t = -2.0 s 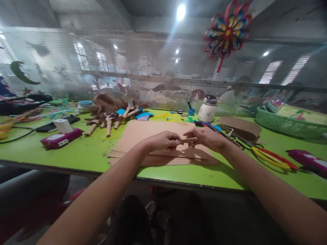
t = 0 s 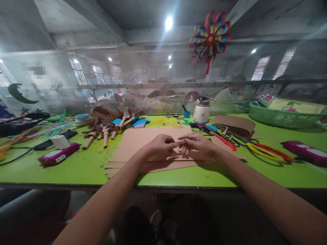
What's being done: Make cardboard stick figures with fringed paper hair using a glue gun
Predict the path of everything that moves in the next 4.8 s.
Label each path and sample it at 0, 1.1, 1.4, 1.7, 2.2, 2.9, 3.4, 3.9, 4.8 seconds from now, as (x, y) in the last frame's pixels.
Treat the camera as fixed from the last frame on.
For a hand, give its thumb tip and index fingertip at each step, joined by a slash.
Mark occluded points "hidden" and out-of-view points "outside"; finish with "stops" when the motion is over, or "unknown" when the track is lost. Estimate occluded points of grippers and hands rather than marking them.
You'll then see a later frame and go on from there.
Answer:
accordion-folded brown paper strip: (178, 143) (179, 146) (179, 144) (179, 145) (178, 145) (177, 142) (178, 134) (175, 138) (178, 154)
left hand: (180, 146)/(176, 150) (178, 148)/(172, 154) (174, 146)/(170, 152) (174, 148)/(171, 154) (170, 146)/(168, 151) (173, 146)/(173, 149) (170, 131)/(174, 132) (175, 135)/(179, 138) (182, 151)/(186, 156)
right hand: (183, 141)/(177, 140) (183, 146)/(187, 152) (185, 143)/(190, 149) (185, 144)/(191, 151) (190, 147)/(188, 150) (184, 147)/(185, 151) (184, 141)/(185, 145) (178, 148)/(179, 145) (188, 132)/(186, 143)

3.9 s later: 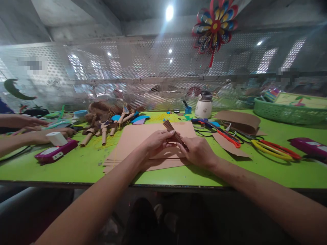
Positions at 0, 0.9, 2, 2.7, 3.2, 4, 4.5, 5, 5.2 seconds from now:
accordion-folded brown paper strip: (176, 135) (179, 152) (178, 149) (177, 145) (178, 148) (176, 142) (175, 140) (175, 141) (176, 143)
left hand: (176, 132)/(180, 135) (183, 149)/(187, 154) (181, 143)/(185, 148) (179, 141)/(185, 147) (184, 146)/(188, 149) (183, 146)/(184, 146) (181, 143)/(182, 143) (181, 143)/(181, 143) (182, 146)/(182, 149)
right hand: (179, 145)/(180, 142) (190, 129)/(187, 140) (189, 131)/(183, 137) (188, 132)/(182, 132) (185, 138)/(182, 134) (187, 131)/(182, 129) (191, 128)/(185, 126) (189, 130)/(190, 137) (188, 132)/(187, 124)

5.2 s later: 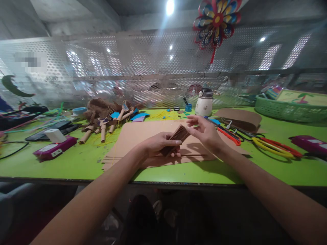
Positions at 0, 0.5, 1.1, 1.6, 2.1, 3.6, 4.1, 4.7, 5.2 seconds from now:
accordion-folded brown paper strip: (175, 140) (179, 142) (177, 140) (167, 131) (147, 122) hidden (163, 138) (164, 139) (162, 141)
thin yellow string: hidden hidden hidden hidden hidden (163, 141) (163, 148) (161, 149) (160, 153)
left hand: (181, 144)/(181, 147) (184, 148)/(182, 150) (182, 139)/(183, 143) (170, 131)/(173, 134) (149, 122)/(152, 118) unknown
right hand: (187, 129)/(186, 121) (188, 133)/(186, 133) (186, 135)/(185, 132) (182, 127)/(179, 126) (173, 143)/(175, 145) (166, 149)/(170, 151) (165, 164)/(168, 166) (162, 169)/(167, 170) (163, 176)/(167, 176)

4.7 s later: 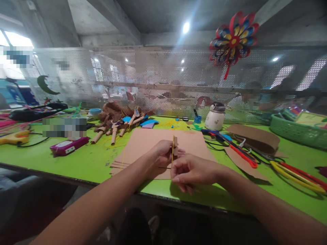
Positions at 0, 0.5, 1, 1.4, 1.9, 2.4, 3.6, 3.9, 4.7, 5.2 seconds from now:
thin yellow string: (172, 159) (170, 164) (168, 164) (168, 168) stops
left hand: (178, 146)/(183, 148) (174, 147)/(179, 147) (174, 146)/(175, 143) (177, 142)/(177, 144) (176, 146)/(177, 145) (179, 145)/(179, 146) (177, 142)/(181, 143) (181, 141)/(183, 140) (181, 143)/(183, 138) (180, 141)/(186, 145)
right hand: (174, 183)/(179, 184) (174, 191)/(178, 191) (178, 193)/(177, 196) (186, 140)/(188, 144) (172, 128)/(172, 133) (176, 132)/(178, 135) (175, 137)/(176, 134) (175, 137)/(177, 134) (179, 134)/(182, 127) (179, 135)/(179, 128)

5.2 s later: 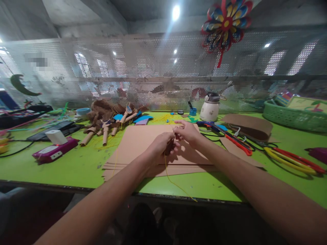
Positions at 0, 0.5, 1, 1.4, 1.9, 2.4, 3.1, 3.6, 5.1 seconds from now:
accordion-folded brown paper strip: (171, 143) (171, 148) (167, 138) (161, 138) (161, 139) (159, 135) (166, 140) (171, 144) (172, 150)
thin yellow string: (166, 166) (166, 167) (165, 160) (160, 154) (162, 153) (160, 153) (160, 159) (160, 163) (190, 154)
left hand: (175, 136)/(181, 140) (175, 138)/(181, 142) (168, 133)/(172, 135) (161, 131)/(165, 133) stops
right hand: (174, 130)/(173, 122) (174, 132)/(173, 123) (179, 120)/(178, 127) (162, 160)/(165, 168) (166, 163)/(164, 170) (167, 169)/(168, 177) (167, 153)/(173, 160) (173, 125)/(176, 132) (189, 121)/(188, 124)

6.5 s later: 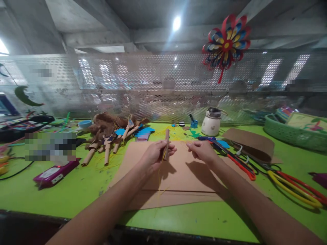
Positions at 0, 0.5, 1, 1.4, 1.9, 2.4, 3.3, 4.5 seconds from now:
accordion-folded brown paper strip: (166, 145) (170, 151) (177, 161) (176, 161) (176, 160) (176, 158) (177, 164) (179, 161)
thin yellow string: (161, 168) (163, 172) (162, 175) (161, 175) (162, 173) (167, 173) (169, 175) (164, 186)
left hand: (167, 143)/(170, 144) (171, 149)/(174, 149) (179, 157)/(182, 162) (179, 157)/(181, 161) (179, 157)/(181, 162) (178, 154)/(180, 158) (181, 157)/(186, 162) (181, 159)/(182, 165)
right hand: (186, 144)/(190, 152) (179, 153)/(182, 161) (190, 156)/(180, 140) (193, 148)/(193, 151) (194, 147)/(195, 150) (195, 148)/(187, 141) (186, 150)/(184, 151) (189, 150)/(185, 148)

